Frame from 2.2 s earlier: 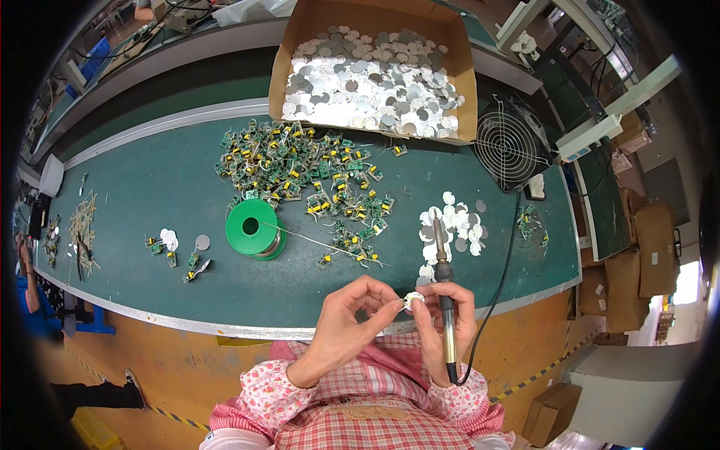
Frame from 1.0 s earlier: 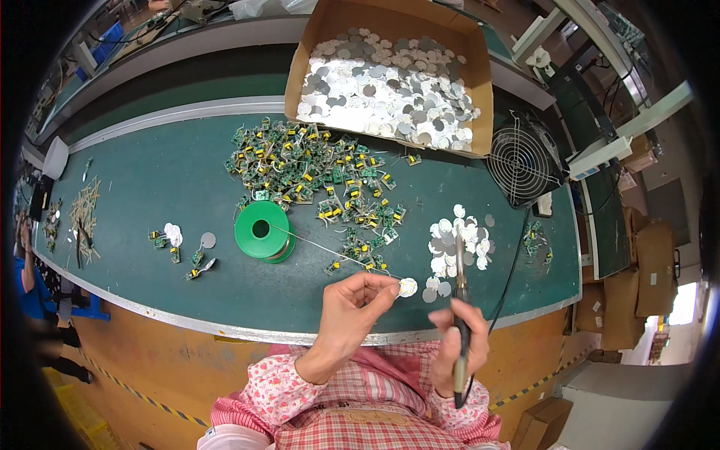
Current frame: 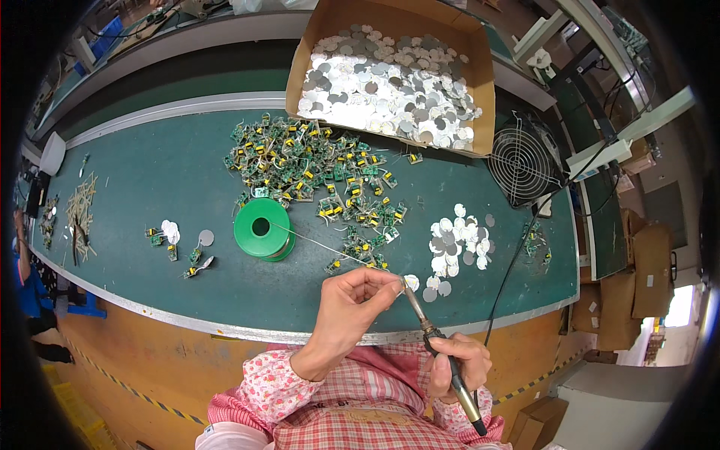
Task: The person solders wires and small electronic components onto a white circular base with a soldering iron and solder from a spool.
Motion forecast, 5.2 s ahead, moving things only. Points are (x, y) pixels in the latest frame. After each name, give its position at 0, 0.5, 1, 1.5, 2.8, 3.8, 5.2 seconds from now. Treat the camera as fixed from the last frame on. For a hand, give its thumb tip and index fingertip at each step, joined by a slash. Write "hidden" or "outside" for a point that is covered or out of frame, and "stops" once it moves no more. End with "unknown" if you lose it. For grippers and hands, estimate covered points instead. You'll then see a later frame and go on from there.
soldering iron: (440, 343) (450, 296) (455, 302) (451, 305) (449, 338) (466, 322) (444, 294)
white circular base: (411, 282) (419, 299) (424, 309) (421, 313) (405, 267) hidden hidden
small green circuit board with wires: (369, 292) (383, 306) (388, 314) (384, 316) (372, 285) (184, 281) (184, 281)
left hand: (396, 283)/(399, 279) (404, 299)/(405, 295) (410, 320)/(408, 316) (407, 321)/(405, 314) (395, 281)/(397, 277) (265, 286)/(256, 269) (389, 306)/(389, 302)
right hand: (434, 354)/(437, 340) (423, 305)/(443, 288) (431, 310)/(443, 296) (428, 313)/(439, 299) (450, 342)/(453, 330) (471, 313)/(468, 303) (426, 298)/(436, 288)

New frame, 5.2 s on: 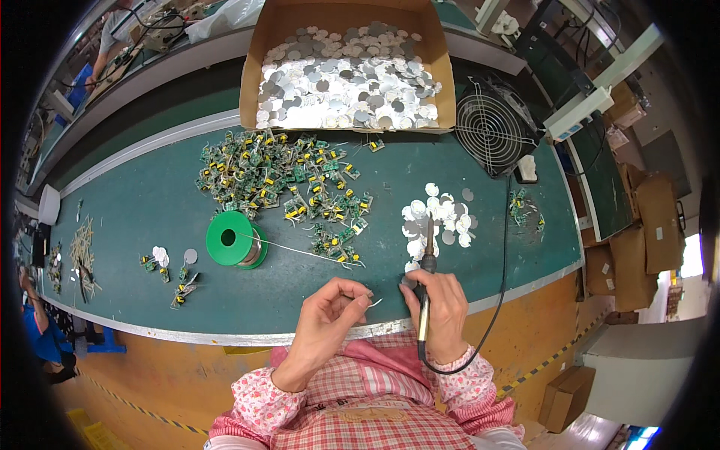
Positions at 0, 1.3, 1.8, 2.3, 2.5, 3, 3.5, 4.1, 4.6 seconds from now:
soldering iron: (426, 279) (436, 295) (435, 295) (439, 327) (430, 329) (428, 329) (445, 308) (425, 292) (421, 296)
white circular base: (409, 281) (401, 298) (400, 299) (374, 267) (377, 268) (380, 267) (382, 277) (398, 304) (395, 307)
small green circuit board with wires: (351, 301) hidden (364, 308) (351, 290) (354, 292) (357, 293) (360, 299) (368, 315) (366, 313)
right hand: (409, 286)/(416, 274) (412, 300)/(418, 292) (412, 296)/(417, 287) (441, 331)/(435, 314) (435, 332)/(429, 315) (435, 331)/(428, 314) (437, 311)/(441, 291) (405, 299)/(412, 287) (400, 305)/(405, 294)

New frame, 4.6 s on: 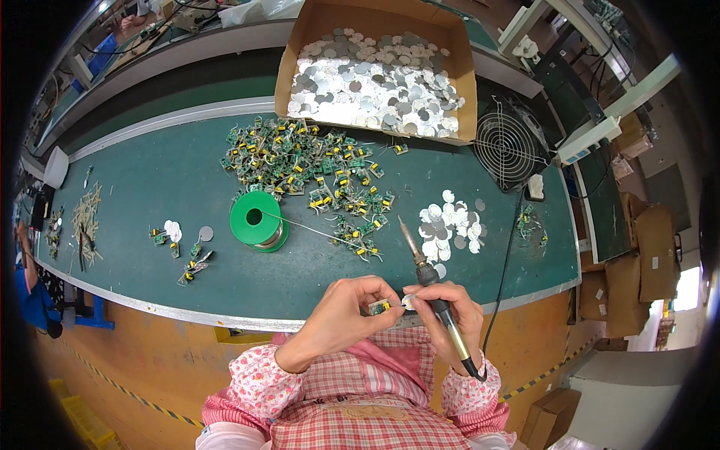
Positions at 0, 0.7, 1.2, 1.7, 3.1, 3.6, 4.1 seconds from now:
soldering iron: (435, 292) (467, 310) (446, 323) (441, 321) (442, 326) (481, 313) (468, 304)
white circular base: (409, 301) (398, 265) (392, 250) (392, 249) (389, 260) (331, 285) (171, 225)
small green circuit board with wires: (379, 306) (367, 279) (362, 267) (361, 268) (358, 277) (300, 309) (170, 242)
left hand: (396, 311)/(393, 306) (386, 281)/(386, 278) (382, 263)/(383, 258) (381, 260)/(383, 255) (378, 274)/(379, 270) (307, 296)/(303, 284) (312, 278)/(314, 268)
right hand: (413, 301)/(421, 290) (455, 310)/(459, 302) (447, 324)/(447, 311) (440, 319)/(440, 309) (447, 323)/(443, 314) (491, 305)/(482, 298) (472, 297)/(469, 288)

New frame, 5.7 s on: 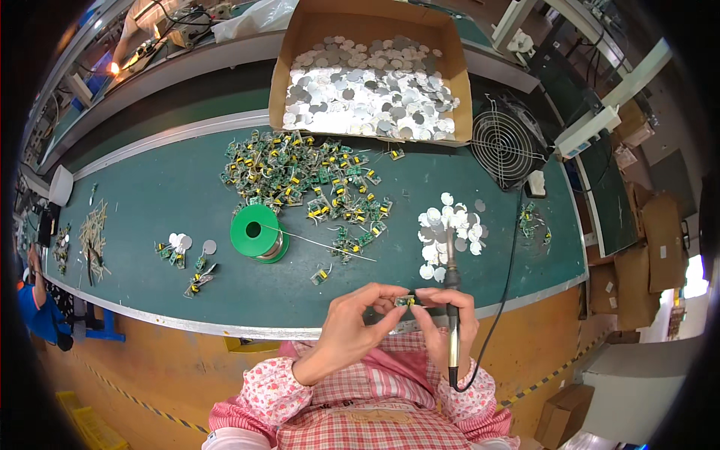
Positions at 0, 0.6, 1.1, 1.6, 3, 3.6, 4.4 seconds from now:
soldering iron: (452, 295) (452, 304) (461, 257) (453, 249) (450, 291) (462, 304) (432, 328)
small green circuit board with wires: (405, 300) (407, 319) (395, 308) hidden (379, 305) (362, 285) (364, 287)
white circular base: hidden hidden hidden hidden (411, 297) (397, 272) (393, 266)
left hand: (397, 308)/(399, 288) (408, 326)/(407, 311) (398, 308)/(401, 298) (392, 298)/(393, 293) (395, 300)/(398, 291) (383, 276)/(386, 271) (378, 270)/(380, 264)
right hand: (416, 305)/(431, 298) (417, 314)/(436, 305) (436, 257)/(450, 247) (432, 240)/(442, 222) (412, 302)/(429, 291) (441, 311)/(450, 291) (429, 327)/(429, 313)

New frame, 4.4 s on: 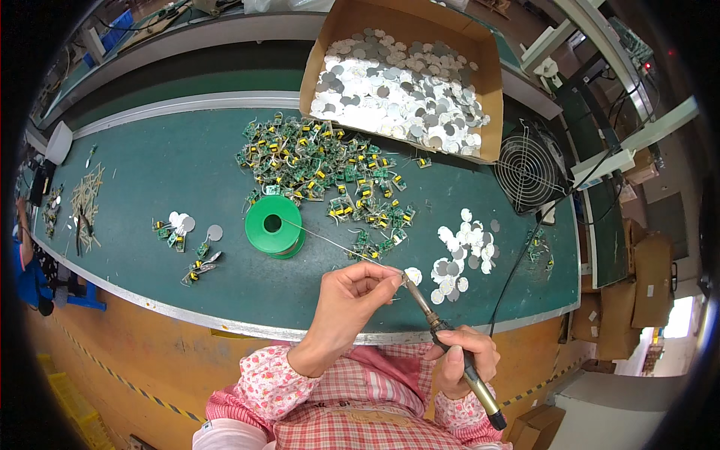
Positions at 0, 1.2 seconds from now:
soldering iron: (448, 343) (450, 299)
small green circuit board with wires: (380, 295) (386, 311)
white circular base: (412, 277) (419, 306)
left hand: (397, 280)/(398, 273) (405, 312)/(403, 311)
right hand: (445, 342)/(446, 329) (426, 307)/(442, 291)

